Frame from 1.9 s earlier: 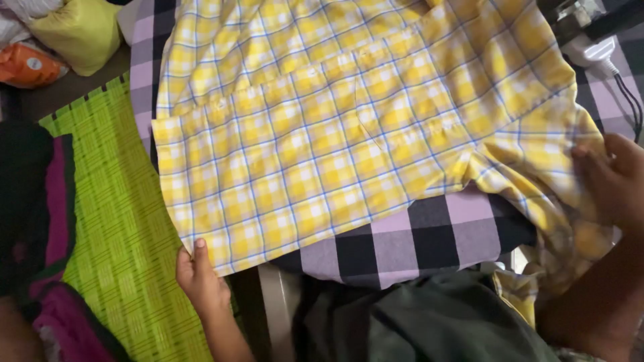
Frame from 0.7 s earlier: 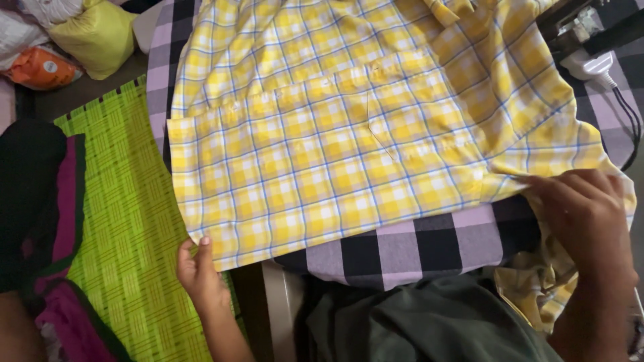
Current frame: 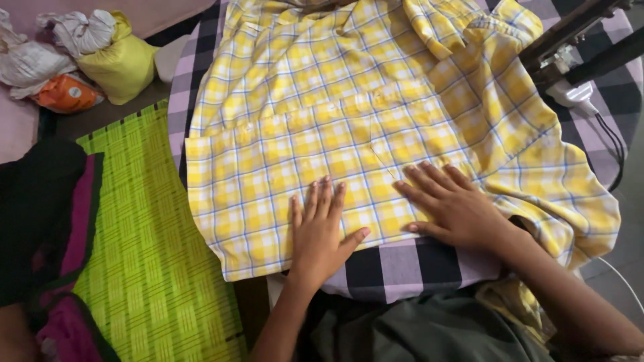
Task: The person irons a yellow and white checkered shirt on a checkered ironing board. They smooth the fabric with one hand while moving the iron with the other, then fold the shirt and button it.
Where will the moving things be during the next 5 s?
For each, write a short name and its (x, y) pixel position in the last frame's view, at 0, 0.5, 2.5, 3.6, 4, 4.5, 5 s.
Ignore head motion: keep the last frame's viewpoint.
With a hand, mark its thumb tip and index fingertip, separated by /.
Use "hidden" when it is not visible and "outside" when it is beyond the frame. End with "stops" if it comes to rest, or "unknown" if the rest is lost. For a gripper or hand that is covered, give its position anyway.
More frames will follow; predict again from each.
yellow and white checkered shirt: (382, 141) (380, 135) (370, 132) (361, 128) (368, 121) (358, 120) (354, 121)
black corded clothes iron: (579, 50) (579, 50) (553, 117) (380, 196) (357, 201) (301, 197) (304, 207)
left hand: (368, 228)/(341, 182) (323, 207)/(304, 176) (300, 188)/(284, 162) (229, 187)/(210, 172) (216, 224)/(209, 219) (216, 230)/(197, 192) (227, 239)/(215, 198)
right hand: (408, 226)/(398, 179) (635, 71)/(623, 58) (598, 148)/(619, 145) (401, 192)/(374, 162) (390, 190)/(346, 165) (285, 194)/(250, 168) (306, 196)/(277, 171)

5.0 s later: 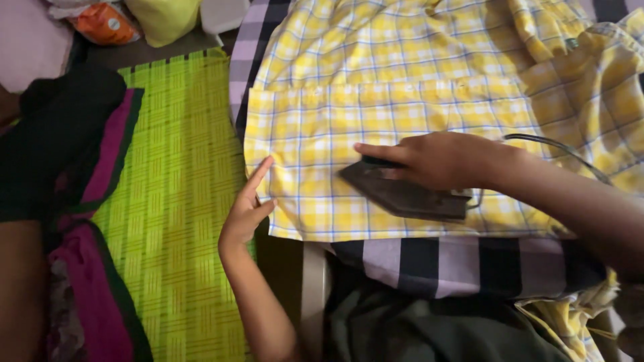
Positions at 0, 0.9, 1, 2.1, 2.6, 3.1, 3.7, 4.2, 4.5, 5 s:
yellow and white checkered shirt: (438, 113) (449, 123) (445, 121) (428, 107) (424, 116) (444, 120) (452, 125) stops
black corded clothes iron: (411, 186) (471, 205) (458, 204) (324, 183) (391, 198) (475, 219) (493, 226) stops
left hand: (275, 204)/(271, 159) (271, 205)/(263, 153) (270, 205)/(262, 154) (263, 206)/(251, 152) (263, 208)/(249, 154) (265, 210)/(250, 156) (270, 213)/(255, 160) stops
right hand: (385, 177)/(355, 145) (506, 215)/(438, 186) (485, 209)/(417, 188) (309, 179)/(282, 159) (386, 200)/(359, 174) (499, 227)/(450, 192) (511, 224)/(466, 199) (499, 228)/(464, 201) (491, 230)/(463, 201) (493, 228)/(466, 200)

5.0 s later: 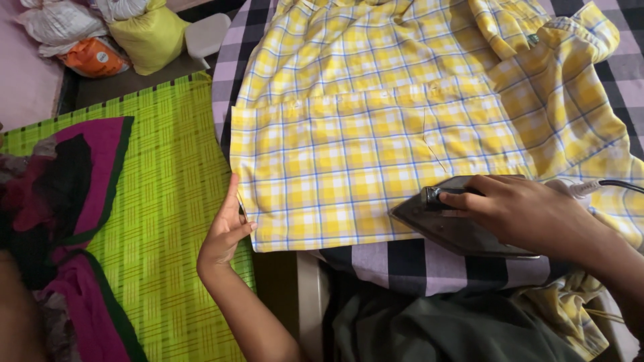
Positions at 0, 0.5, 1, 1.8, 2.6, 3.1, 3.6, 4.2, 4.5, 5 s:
yellow and white checkered shirt: (423, 126) (421, 119) (415, 115) (424, 111) (418, 112) (425, 118) (419, 115) (406, 111) (408, 112) (402, 114)
black corded clothes iron: (468, 217) (462, 218) (394, 200) (306, 171) (398, 202) (464, 213) (407, 216) (321, 226) (326, 223) (402, 219)
left hand: (255, 224)/(236, 175) (254, 226)/(236, 175) (251, 230)/(234, 174) (251, 226)/(235, 174) (251, 222)/(233, 173) (268, 241)/(244, 182) (259, 246)/(258, 199) (255, 235)/(257, 196) (244, 222)/(255, 198) (240, 204)/(250, 183)
right hand: (466, 218)/(441, 194) (474, 220)/(432, 191) (379, 195)/(362, 171) (289, 160)/(268, 140) (387, 207)/(357, 180) (484, 214)/(429, 197) (413, 226)/(367, 219) (319, 225)/(280, 225) (326, 221)/(285, 221) (409, 225)/(365, 203)

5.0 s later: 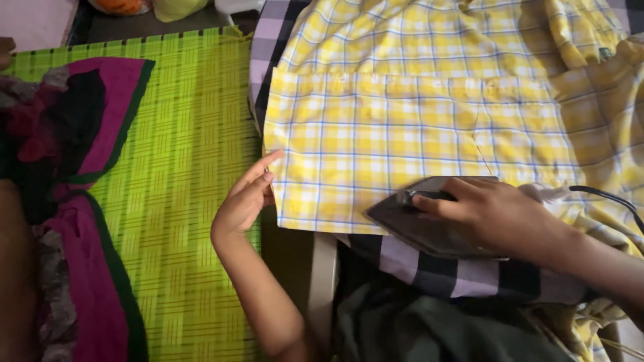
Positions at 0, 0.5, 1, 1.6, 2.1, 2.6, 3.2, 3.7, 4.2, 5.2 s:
yellow and white checkered shirt: (458, 113) (475, 116) (479, 114) (470, 109) (473, 110) (473, 109) (475, 106) (476, 115) (471, 121) (452, 114)
black corded clothes iron: (443, 218) (439, 219) (365, 176) (319, 118) (317, 121) (329, 133) (380, 174) (471, 209) (484, 223) (360, 111)
left hand: (272, 172)/(282, 154) (292, 185)/(277, 133) (254, 150)/(271, 129) (268, 149)/(261, 128) (278, 159)/(271, 128) (249, 142)/(254, 127) (287, 146)/(266, 125) (289, 157)/(274, 133) (323, 153)/(298, 125) (350, 164)/(293, 119)
right hand: (448, 226)/(408, 195) (419, 218)/(407, 190) (348, 154)/(338, 127) (297, 87)/(288, 57) (294, 95)/(285, 68) (305, 133)/(294, 107) (362, 175)/(341, 158) (461, 208)/(442, 180) (461, 204)/(460, 167) (330, 93)/(336, 55)

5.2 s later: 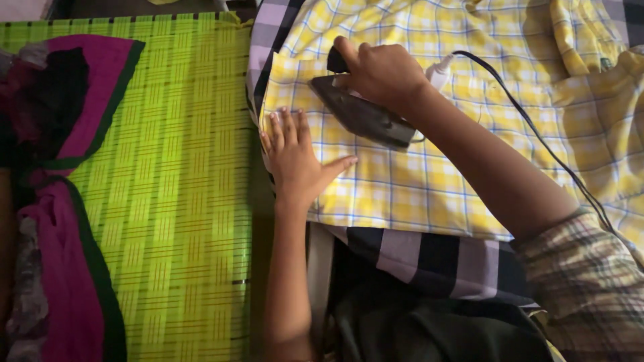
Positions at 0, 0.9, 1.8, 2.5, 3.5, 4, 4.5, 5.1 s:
yellow and white checkered shirt: (463, 111) (463, 146) (464, 131) (466, 134) (468, 132) (470, 131) (467, 133) (476, 132)
black corded clothes iron: (367, 104) (420, 99) (562, 121) (550, 135) (545, 193) (544, 175) (578, 130) (589, 154)
left hand: (354, 158)/(297, 108) (352, 163)/(300, 110) (342, 150)/(293, 113) (423, 123)/(416, 84) (425, 122)/(418, 84) stops
right hand: (337, 83)/(346, 43) (390, 95)/(373, 45) (533, 114)/(526, 70) (544, 99)/(546, 114) (538, 214)/(536, 214) (545, 174)/(537, 180) (584, 116)/(573, 129) (586, 125)/(581, 145)

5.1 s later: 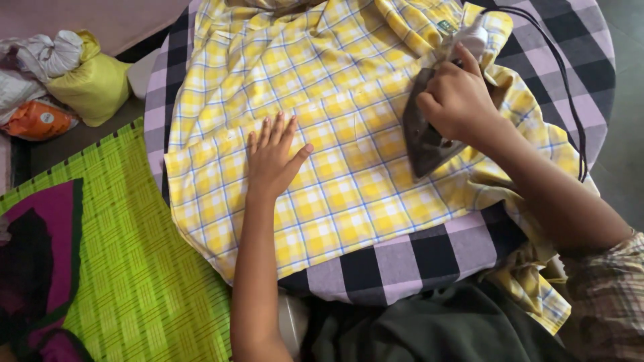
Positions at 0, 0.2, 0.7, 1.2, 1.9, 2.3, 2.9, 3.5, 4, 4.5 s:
yellow and white checkered shirt: (357, 136) (359, 136) (356, 137) (349, 144) (345, 145) (350, 146) (362, 138) (359, 145) (360, 142) (353, 139)
black corded clothes iron: (443, 119) (450, 131) (432, 158) (425, 176) (392, 206) (342, 243) (262, 259) (318, 254) (402, 213) (405, 186)
left hand: (312, 148)/(293, 117) (312, 148)/(293, 117) (315, 149)/(295, 117) (239, 203)/(201, 184) (230, 274)/(227, 253) (227, 284)/(229, 271) (223, 283)/(222, 279) (218, 287)/(220, 284) (217, 292)/(217, 288) (236, 249)/(197, 234)
right hand: (424, 98)/(435, 112) (420, 97)/(439, 121) (411, 162)/(419, 162) (427, 191)/(416, 170) (397, 226)/(391, 197) (320, 255)/(329, 221) (233, 278)/(246, 266) (290, 267)/(290, 236) (390, 216)/(374, 187) (373, 170)/(396, 143)

